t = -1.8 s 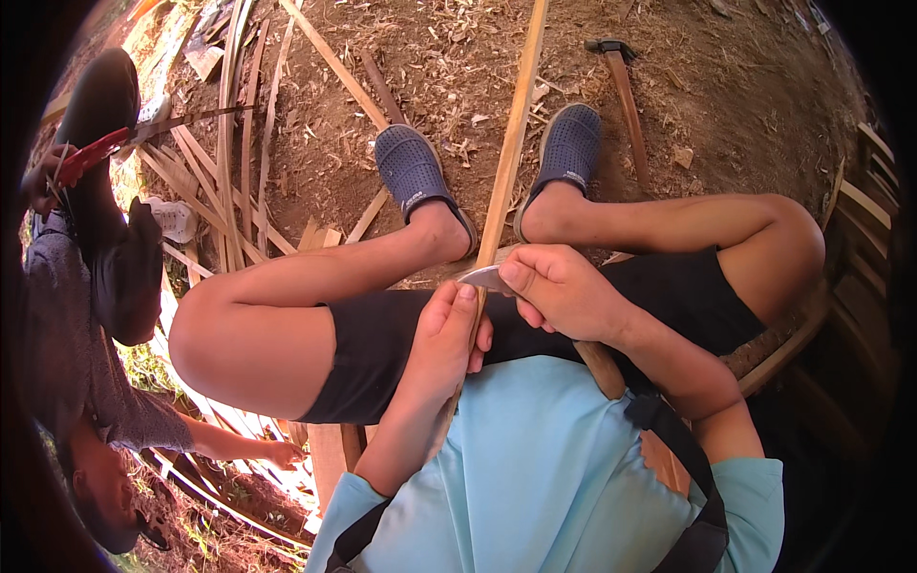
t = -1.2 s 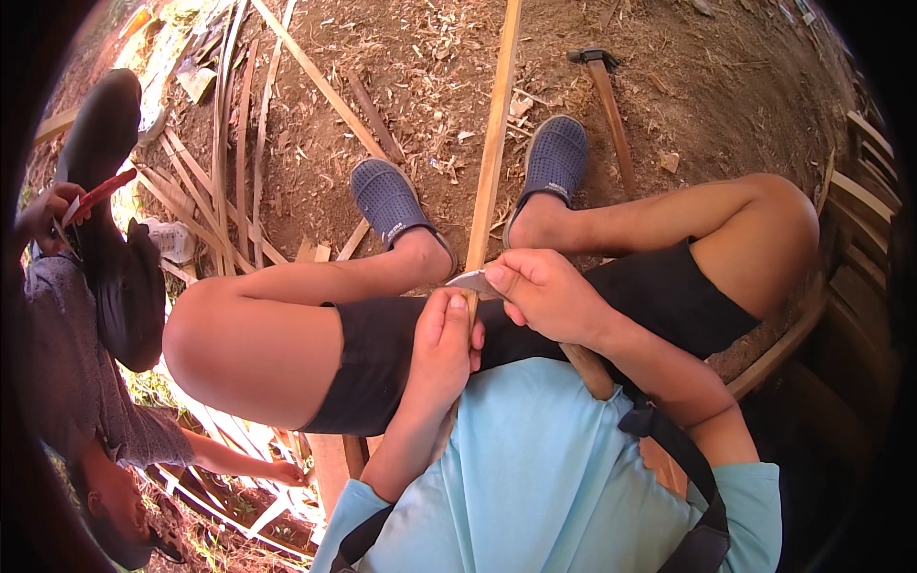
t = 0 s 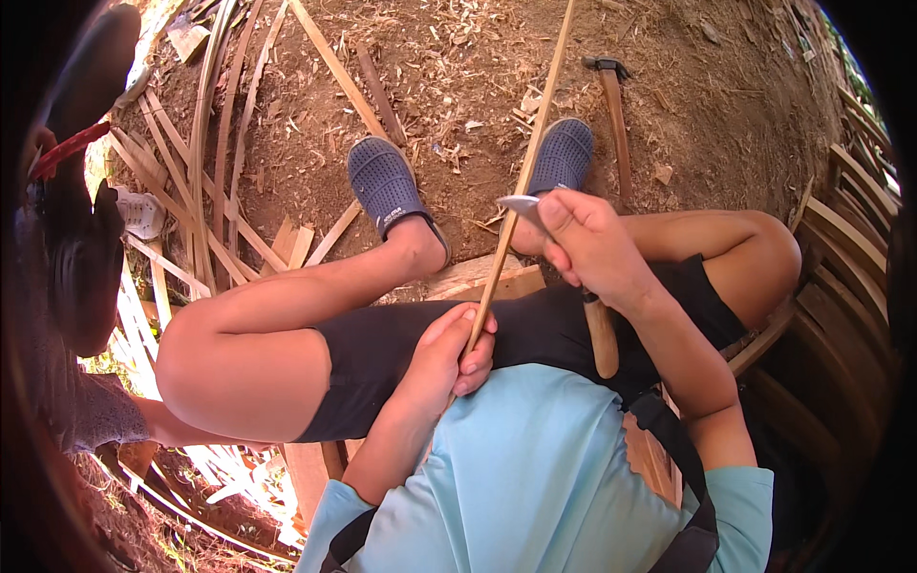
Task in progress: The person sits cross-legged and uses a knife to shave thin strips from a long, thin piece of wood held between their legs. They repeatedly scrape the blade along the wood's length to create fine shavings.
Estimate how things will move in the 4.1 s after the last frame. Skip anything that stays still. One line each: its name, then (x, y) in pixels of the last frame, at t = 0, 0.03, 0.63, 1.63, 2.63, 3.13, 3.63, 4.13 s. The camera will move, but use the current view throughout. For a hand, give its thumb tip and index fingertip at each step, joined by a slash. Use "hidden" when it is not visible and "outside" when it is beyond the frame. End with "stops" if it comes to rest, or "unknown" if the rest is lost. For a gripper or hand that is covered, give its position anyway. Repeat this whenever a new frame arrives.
long thin wooden strip: (507, 232) (504, 229) (519, 224) (531, 219) (538, 225) (533, 219) (534, 226) (502, 209)
curved knife with wooden handle: (580, 275) (572, 286) (572, 317) (587, 311) (623, 237) (575, 327) (644, 252) (611, 327)
left hand: (466, 306)/(490, 329) (463, 302)/(490, 329) (485, 314)/(500, 339) (489, 319)/(505, 347) (496, 325)/(506, 355) (494, 315)/(500, 334) (497, 314)/(501, 331) (501, 247)/(478, 249)
right hand: (544, 198)/(543, 238) (529, 218)/(532, 256) (518, 263)/(529, 297) (534, 256)/(537, 290) (620, 150)/(605, 177) (532, 271)/(524, 299) (651, 174)/(636, 199) (677, 286)/(633, 279)

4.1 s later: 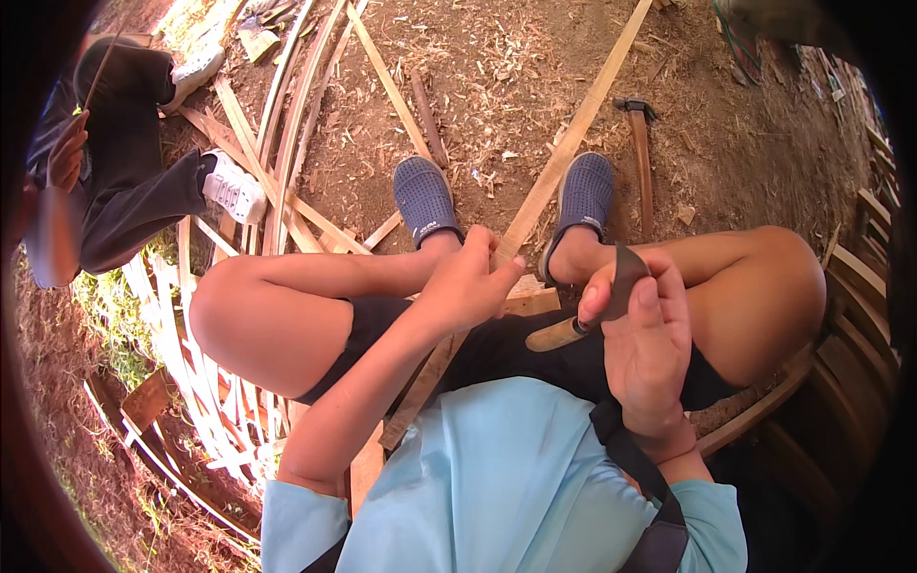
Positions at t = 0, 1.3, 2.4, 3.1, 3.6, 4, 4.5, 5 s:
long thin wooden strip: (521, 226) (538, 95) (541, 118) (537, 129) (543, 129) (540, 128) (542, 122) (534, 137)
curved knife with wooden handle: (590, 315) (675, 229) (624, 245) (627, 245) (628, 256) (621, 257) (629, 239) (624, 241)
left hand: (517, 259)/(499, 261) (510, 106)/(537, 121) (509, 135)/(525, 135) (490, 140)/(526, 160) (512, 165)/(529, 158) (519, 188)/(531, 152) (527, 172)/(532, 144) (521, 187)/(531, 154)
right hand: (648, 280)/(614, 277) (611, 151)/(600, 112) (571, 160)/(564, 172) (560, 152)/(556, 184) (580, 152)/(573, 189) (561, 156)/(553, 195) (576, 139)/(572, 176) (568, 171)/(562, 170)

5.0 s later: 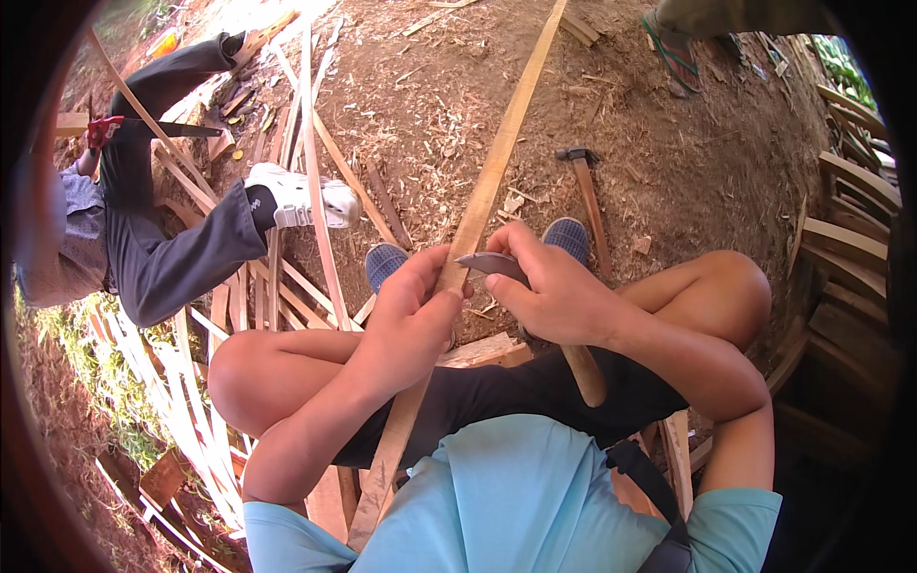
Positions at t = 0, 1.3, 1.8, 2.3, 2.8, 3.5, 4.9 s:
long thin wooden strip: (466, 241) (484, 236) (484, 231) (475, 258) (478, 262) (498, 273) (500, 278)
curved knife with wooden handle: (555, 315) (559, 294) (546, 284) (574, 227) (571, 232) (576, 250) (579, 267)
left hand: (459, 290)/(467, 253) (470, 303)/(475, 278) (451, 295)/(465, 276) (445, 330)/(462, 330) (443, 341)/(461, 339) (459, 365)/(480, 366) (461, 358)/(486, 352)
right hand: (497, 267)/(495, 263) (532, 234)/(505, 250) (509, 270)/(516, 258) (518, 224)/(540, 231) (519, 216)/(539, 226) (526, 247)/(543, 254) (528, 259)/(547, 267)

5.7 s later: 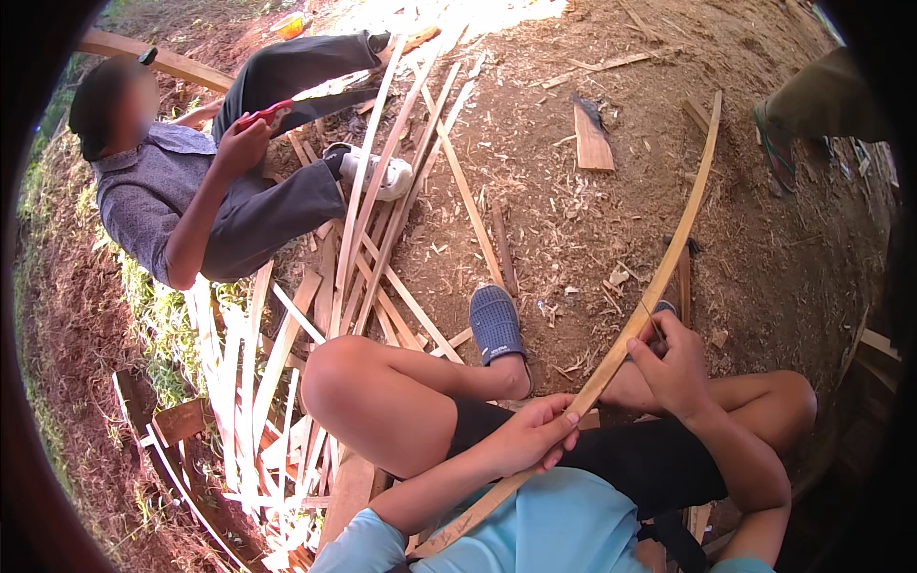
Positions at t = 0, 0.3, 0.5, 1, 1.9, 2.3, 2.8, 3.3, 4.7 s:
long thin wooden strip: (635, 324) (635, 334) (635, 329) (623, 340) (610, 340) (602, 347) (606, 352) (604, 354) (612, 357)
curved knife with wooden handle: (671, 347) (657, 379) (683, 381) (683, 359) (663, 385) (670, 372) (641, 401) (666, 373) (657, 393)
right hand: (633, 345)/(647, 340) (622, 397)/(629, 389) (631, 397)/(643, 377) (653, 335)/(652, 338) (630, 372)/(635, 373) (625, 355)/(640, 362) (609, 380)/(623, 387) (623, 354)/(637, 363) (616, 379)/(633, 384)

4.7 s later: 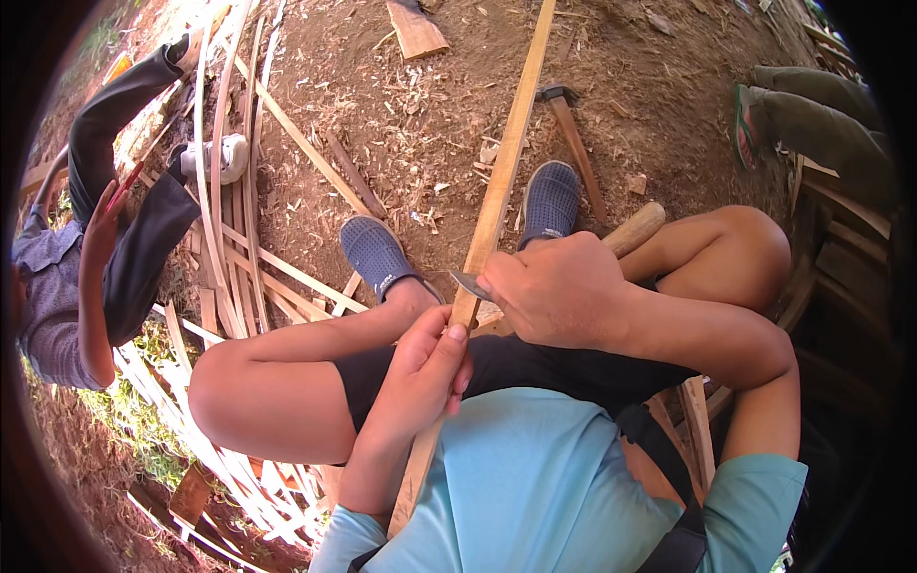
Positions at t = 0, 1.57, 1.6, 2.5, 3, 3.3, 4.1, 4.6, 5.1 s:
long thin wooden strip: (481, 249) (452, 251) (454, 250) (467, 277) (470, 272) (472, 268) (472, 281) stops
curved knife with wooden handle: (559, 275) (542, 328) (537, 328) (511, 352) (514, 329) (520, 317) (519, 335) (582, 269) (530, 326)
left hand: (459, 324)/(477, 323) (415, 327)/(446, 338) (417, 328)/(449, 335) (443, 345)/(467, 352) (442, 344)/(473, 339) (443, 343)/(475, 341) (441, 354)/(474, 357) (439, 370)/(470, 373) (445, 362)/(474, 361)
right hand: (497, 275)/(522, 273) (535, 299)/(526, 286) (528, 301)/(517, 288) (464, 342)/(468, 347) (470, 311)/(474, 315) (496, 272)/(496, 282) (474, 318)/(481, 328) (566, 208)/(559, 222) (494, 289)/(505, 276)

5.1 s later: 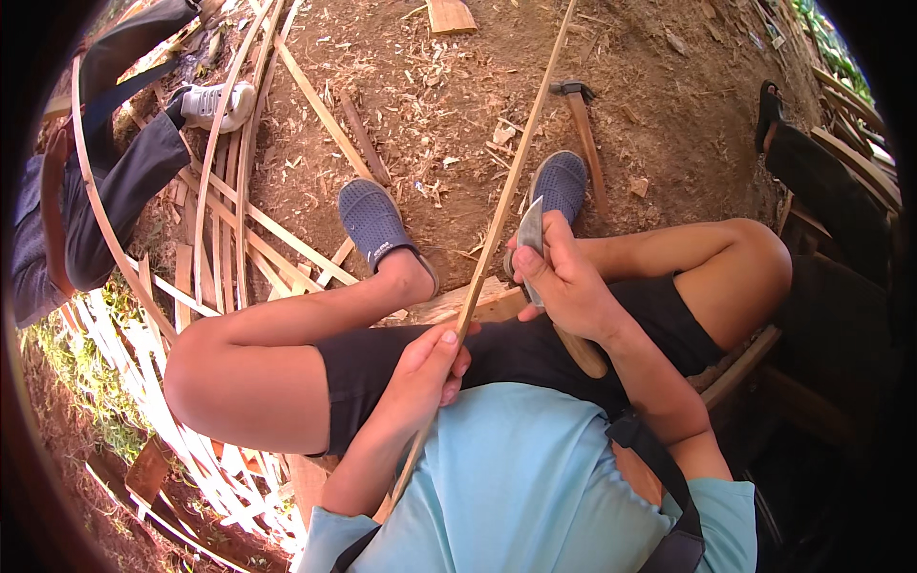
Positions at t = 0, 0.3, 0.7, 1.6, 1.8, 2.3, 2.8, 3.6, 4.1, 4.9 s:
curved knife with wooden handle: (547, 298) (541, 280) (547, 253) (550, 233) (546, 241) (567, 225) (558, 225) (545, 243) (552, 232) (555, 231)
right hand: (515, 255)/(525, 244) (511, 258)/(523, 250) (493, 265)/(516, 265) (491, 229)/(519, 246) (486, 243)/(516, 255) (510, 211)/(539, 231) (511, 220)/(536, 241) (496, 219)/(501, 226) (513, 212)/(524, 225) (499, 222)/(520, 233)

